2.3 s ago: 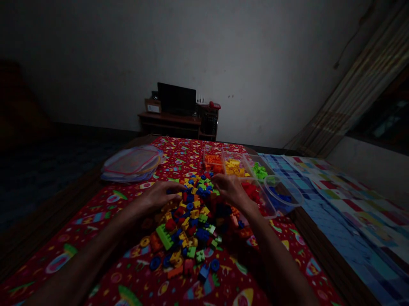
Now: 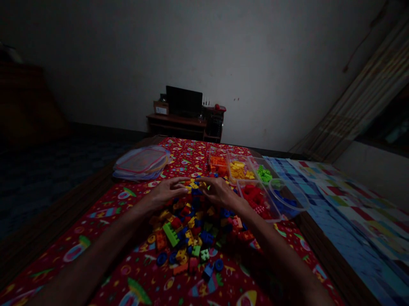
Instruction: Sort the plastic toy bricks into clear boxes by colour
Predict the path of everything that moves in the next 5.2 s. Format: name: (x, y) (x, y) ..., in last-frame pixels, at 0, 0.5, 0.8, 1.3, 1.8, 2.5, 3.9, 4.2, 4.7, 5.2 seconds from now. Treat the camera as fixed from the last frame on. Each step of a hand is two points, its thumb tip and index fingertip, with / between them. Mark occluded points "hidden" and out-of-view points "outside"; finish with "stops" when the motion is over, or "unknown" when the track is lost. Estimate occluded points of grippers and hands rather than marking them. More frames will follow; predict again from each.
small yellow brick: (194, 185) (224, 173) hidden hidden hidden hidden hidden hidden hidden hidden
left hand: (189, 190)/(192, 180) (179, 180)/(180, 178) (167, 182)/(168, 180) (167, 192)/(169, 193) (180, 182)/(181, 177) (172, 175)/(174, 177) (181, 188)/(183, 182) (177, 184)/(181, 182) (185, 188)/(189, 188) (184, 187)/(186, 188)
right hand: (202, 190)/(194, 182) (223, 174)/(221, 171) (242, 163)/(242, 159) (192, 184)/(195, 184) (195, 184)/(190, 183) (201, 181)/(202, 181) (209, 187)/(208, 189) (224, 177)/(222, 181) (222, 187)/(218, 188) (227, 184)/(221, 184)

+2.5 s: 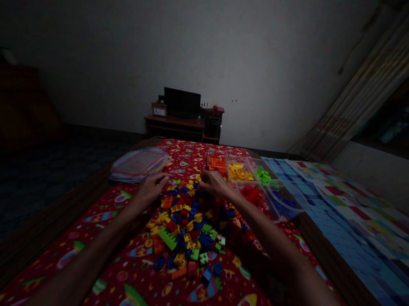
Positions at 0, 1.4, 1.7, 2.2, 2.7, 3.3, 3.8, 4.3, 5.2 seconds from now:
short green brick: hidden hidden hidden hidden (222, 183) (202, 186) (197, 184) (230, 171) hidden
left hand: (170, 178)/(172, 180) (179, 190)/(181, 184) (176, 186)/(179, 184) (183, 191)/(187, 190) (182, 190)/(185, 190) (197, 199)/(200, 188) (202, 196)/(191, 188) (195, 200)/(197, 191) (186, 197)/(189, 192)
right hand: (200, 183)/(200, 183) (207, 189)/(206, 191) (222, 178)/(221, 183) (221, 189)/(217, 189) (226, 186)/(219, 186) (203, 187)/(201, 184) (196, 187)/(198, 182) (230, 174)/(231, 169) (234, 185)/(228, 185)

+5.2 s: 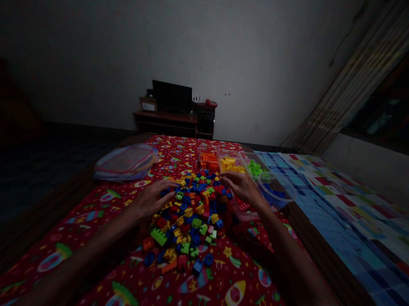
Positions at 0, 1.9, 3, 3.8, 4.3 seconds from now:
long green brick: (158, 236) (176, 202) hidden hidden hidden
left hand: (175, 193)/(178, 188) (184, 185)/(189, 182) (184, 185)/(186, 187) (235, 279)/(248, 272) (214, 223)/(217, 220)
right hand: (223, 179)/(218, 179) (188, 210)/(182, 206) (263, 164)/(262, 169) (247, 159)/(242, 163) (218, 191)/(214, 191)

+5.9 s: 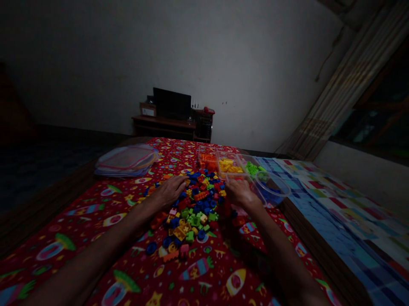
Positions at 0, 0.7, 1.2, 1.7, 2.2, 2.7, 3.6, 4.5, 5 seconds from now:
long orange brick: hidden (215, 175) (215, 162) hidden hidden hidden hidden hidden hidden
small orange brick: hidden hidden hidden hidden (217, 181) (213, 166) (207, 147) hidden hidden
flat orange brick: (237, 221) (237, 221) (237, 221) (237, 221) (237, 221) (237, 221) (237, 221) (230, 208) (215, 148)
left hand: (186, 184)/(189, 180) (185, 183)/(189, 179) (185, 183)/(189, 179) (229, 215)/(230, 207) (222, 188)/(220, 183) (214, 172)/(211, 184) (210, 151)/(202, 145) (227, 213)/(221, 213) (216, 145)/(207, 152)
right hand: (230, 191)/(227, 193) (222, 173)/(220, 178) (220, 159)/(217, 165) (231, 157)/(226, 161) (232, 156)/(227, 162) (215, 176)/(208, 173) (229, 159)/(225, 161) (236, 155)/(230, 157) (233, 156)/(229, 157)

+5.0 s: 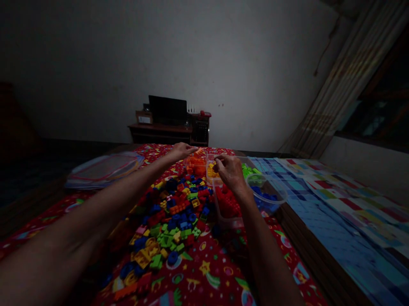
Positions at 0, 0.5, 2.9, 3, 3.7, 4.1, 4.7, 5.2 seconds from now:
left hand: (199, 148)/(190, 156) (163, 183)/(168, 181) (144, 185)/(152, 182) (145, 185)/(153, 181) (159, 188)/(167, 175) (168, 189)/(174, 172) (134, 205)/(149, 193) (137, 199)/(151, 191)
right hand: (216, 160)/(211, 161) (202, 171)/(199, 173) (174, 185)/(171, 179) (171, 190)/(168, 183) (185, 190)/(178, 184) (165, 199)/(162, 188) (196, 159)/(197, 152) (173, 202)/(169, 201)

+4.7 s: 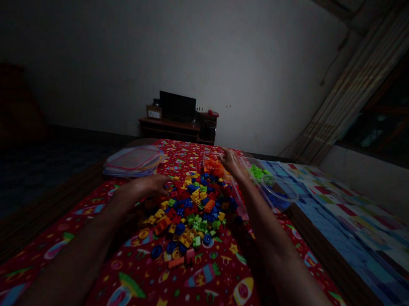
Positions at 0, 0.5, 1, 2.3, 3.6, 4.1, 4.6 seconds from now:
square orange brick: hidden (176, 185) (190, 185) hidden hidden hidden hidden
left hand: (166, 193)/(175, 184) (172, 188)/(179, 182) (191, 182)/(195, 180) (191, 187)/(193, 184) (205, 201)/(205, 203) (190, 187)/(192, 186) (184, 200)/(186, 202)
right hand: (219, 156)/(219, 150) (202, 193)/(198, 191) (193, 192)/(189, 180) (212, 190)/(205, 187) (222, 194)/(217, 192) (224, 188)/(224, 193) (214, 204)/(209, 207)

